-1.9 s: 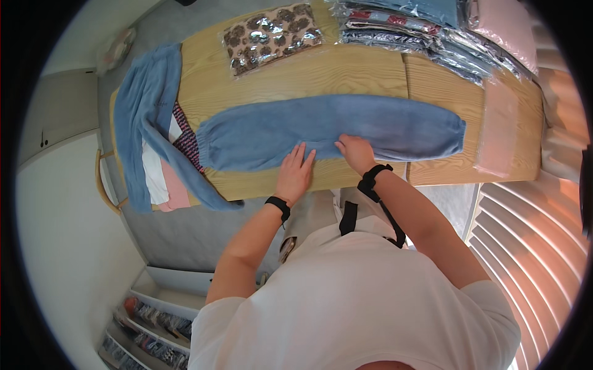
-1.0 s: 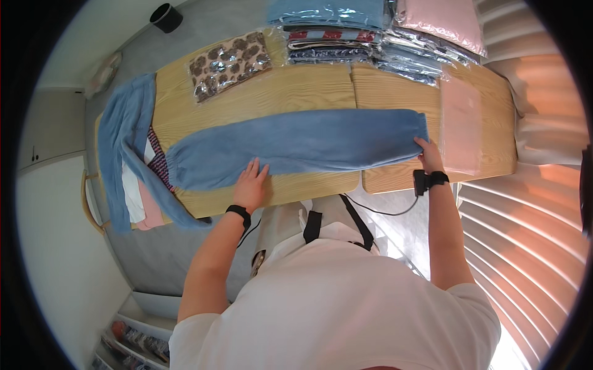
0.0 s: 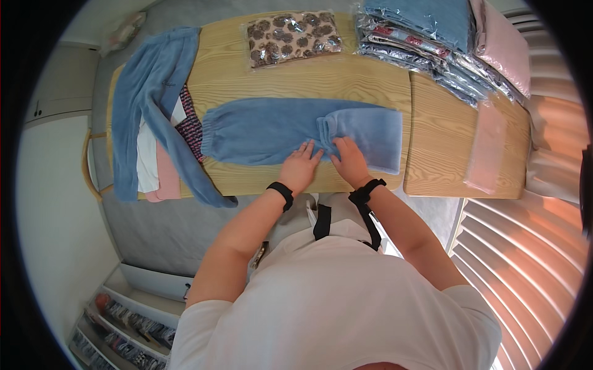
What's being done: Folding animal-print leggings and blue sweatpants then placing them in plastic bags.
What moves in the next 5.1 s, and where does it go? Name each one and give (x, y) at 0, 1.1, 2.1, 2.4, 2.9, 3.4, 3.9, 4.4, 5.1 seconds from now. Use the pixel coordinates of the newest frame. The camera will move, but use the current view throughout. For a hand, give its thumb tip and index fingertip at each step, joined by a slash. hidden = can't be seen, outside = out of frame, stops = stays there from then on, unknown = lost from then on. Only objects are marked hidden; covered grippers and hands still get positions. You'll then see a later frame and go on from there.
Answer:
blue fleece sweatpants: (302, 129) (300, 132) (355, 142) (354, 139) (352, 138) (355, 132) (363, 130) (357, 138) (357, 140)
left hand: (310, 165)/(319, 150) (212, 135)/(208, 136) (324, 156)/(332, 139) (321, 161)/(329, 141) (324, 159)/(333, 139) (387, 147)/(375, 138) (387, 139)/(375, 131) (386, 135)/(377, 120) (392, 129)/(388, 118)
right hand: (333, 156)/(335, 142) (330, 154)/(323, 135) (333, 169)/(330, 152) (397, 176)/(395, 177) (388, 139)/(389, 141) (373, 162)/(379, 151) (392, 143)/(396, 134) (400, 134)/(397, 130) (387, 146)/(388, 143)

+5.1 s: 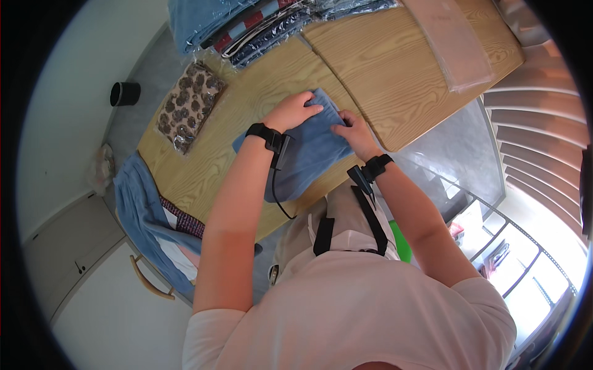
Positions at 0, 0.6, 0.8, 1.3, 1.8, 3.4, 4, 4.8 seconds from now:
blue fleece sweatpants: (298, 146) (295, 140) (294, 143) (283, 150) (249, 176) (251, 169) stops
left hand: (321, 109)/(314, 99) (295, 186)/(297, 166) (297, 185)/(296, 165) (274, 184)/(267, 160) (196, 224)/(192, 219) (231, 210)/(230, 214) stops
right hand: (331, 128)/(332, 122) (328, 116)/(333, 110) (330, 122)/(341, 110) (295, 151)/(304, 125) (310, 135)/(319, 112) (261, 186)/(260, 180) (280, 179)/(262, 165) (294, 178)/(274, 162)

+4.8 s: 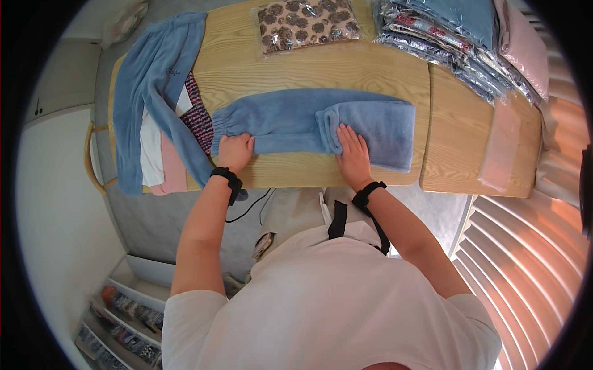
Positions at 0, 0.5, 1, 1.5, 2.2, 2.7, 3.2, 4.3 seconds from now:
blue fleece sweatpants: (311, 123) (312, 123) (311, 123) (310, 122) (309, 123) (309, 121) (316, 123) (342, 121)
left hand: (253, 138)/(247, 144) (253, 138)/(247, 143) (234, 157)/(240, 144) (227, 139)/(231, 131) (229, 134)/(213, 135) (228, 132)/(217, 133) (251, 148)/(231, 141) (353, 175)/(357, 149)
right hand: (341, 154)/(339, 129) (334, 153)/(338, 127) (328, 154)/(333, 128) (329, 154)/(333, 128) (330, 153)/(336, 128) (326, 160)/(318, 141) (303, 142)/(305, 141) (357, 128)/(342, 120)

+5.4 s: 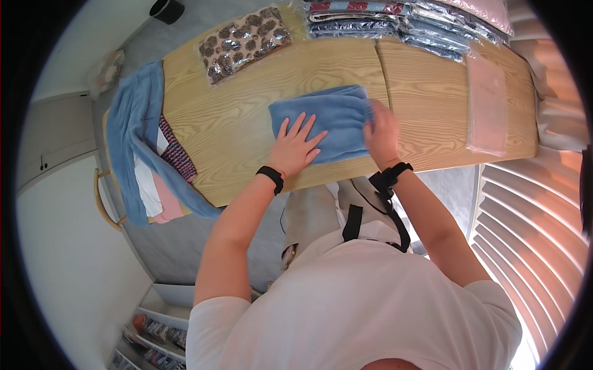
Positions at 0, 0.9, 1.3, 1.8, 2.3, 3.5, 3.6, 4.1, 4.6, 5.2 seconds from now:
blue fleece sweatpants: (324, 123) (328, 124) (328, 124) (328, 124) (329, 123) (312, 129) (312, 129) (327, 127) (365, 133) (226, 175)
clear plastic bag: (486, 105) (486, 105) (487, 104) (491, 108) (472, 101) (247, 127) (238, 131) (224, 133) (211, 126) (211, 126)
left hand: (316, 149)/(326, 132) (311, 152)/(320, 133) (304, 150)/(312, 131) (305, 148)/(313, 129) (314, 144)/(323, 124) (219, 167)/(210, 158) (212, 167)/(202, 160) (211, 180)/(200, 170) (334, 137)/(320, 128) (229, 193)/(231, 174)
right hand: (366, 121)/(373, 100) (387, 115)/(391, 94) (465, 122)/(471, 123) (475, 120)/(475, 122) (439, 134)/(429, 139) (262, 149)/(260, 137) (323, 124)/(329, 109) (367, 127)/(367, 125) (406, 128)/(403, 118) (279, 161)/(272, 122)

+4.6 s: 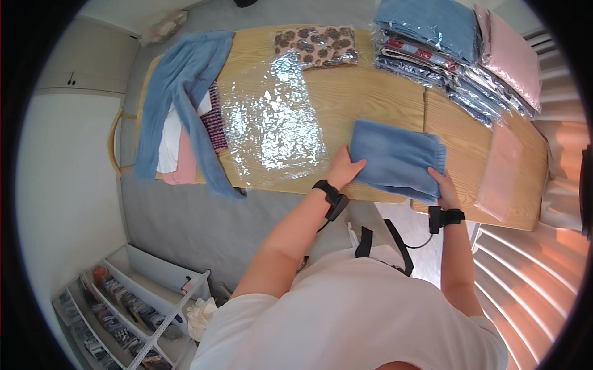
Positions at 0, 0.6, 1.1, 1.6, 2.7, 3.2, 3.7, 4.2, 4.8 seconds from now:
blue fleece sweatpants: (397, 160) (274, 149) (269, 156) (260, 146) (272, 140) (309, 146) (344, 148) (338, 156) (332, 170)
clear plastic bag: (271, 120) (271, 120) (271, 120) (271, 120) (271, 120) (271, 120) (270, 117) (282, 117) (293, 119)
left hand: (364, 159)/(353, 148) (256, 174)/(261, 159) (250, 169)/(245, 169) (262, 163)/(243, 153) (319, 190)/(303, 150) (272, 193)/(272, 172) (281, 184)/(276, 165) (290, 171)/(290, 151) (302, 165)/(306, 136)
right hand: (429, 168)/(427, 159) (327, 153)/(329, 121) (309, 148)/(314, 143) (290, 159)/(308, 139) (303, 159)/(300, 156) (339, 169)/(334, 147) (374, 174)/(378, 147) (370, 189)/(370, 157) (357, 186)/(355, 167)

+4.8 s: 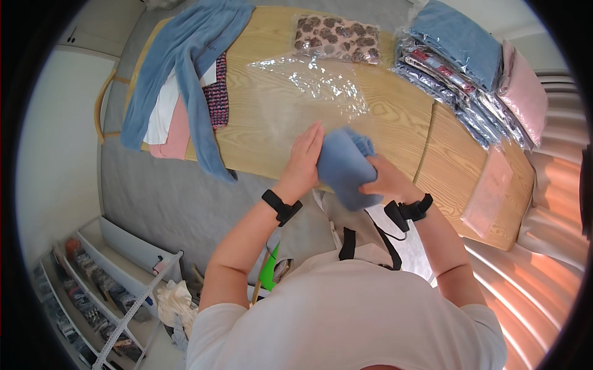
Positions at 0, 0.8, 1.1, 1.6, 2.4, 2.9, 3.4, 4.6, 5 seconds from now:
blue fleece sweatpants: (347, 166) (346, 125) (355, 128) (345, 124) (294, 132) (293, 134) (292, 135) (298, 131) (343, 174)
clear plastic bag: (310, 106) (341, 83) (369, 87) (363, 89) (281, 109) (276, 111) (270, 110) (300, 119) (365, 203)
left hand: (311, 155)/(324, 126) (344, 176)/(374, 156) (340, 159)/(334, 124) (310, 160)/(308, 136) (274, 181)/(276, 177) (265, 177)/(263, 184) (266, 180)/(264, 187) (248, 155)/(244, 161) (236, 129)/(216, 147)
right hand: (364, 186)/(363, 166) (350, 150)/(353, 135) (370, 142)/(360, 133) (358, 144)/(349, 133) (296, 139)/(307, 131) (316, 139)/(315, 123) (287, 172)/(278, 149) (352, 140)/(352, 150) (443, 143)/(440, 158)

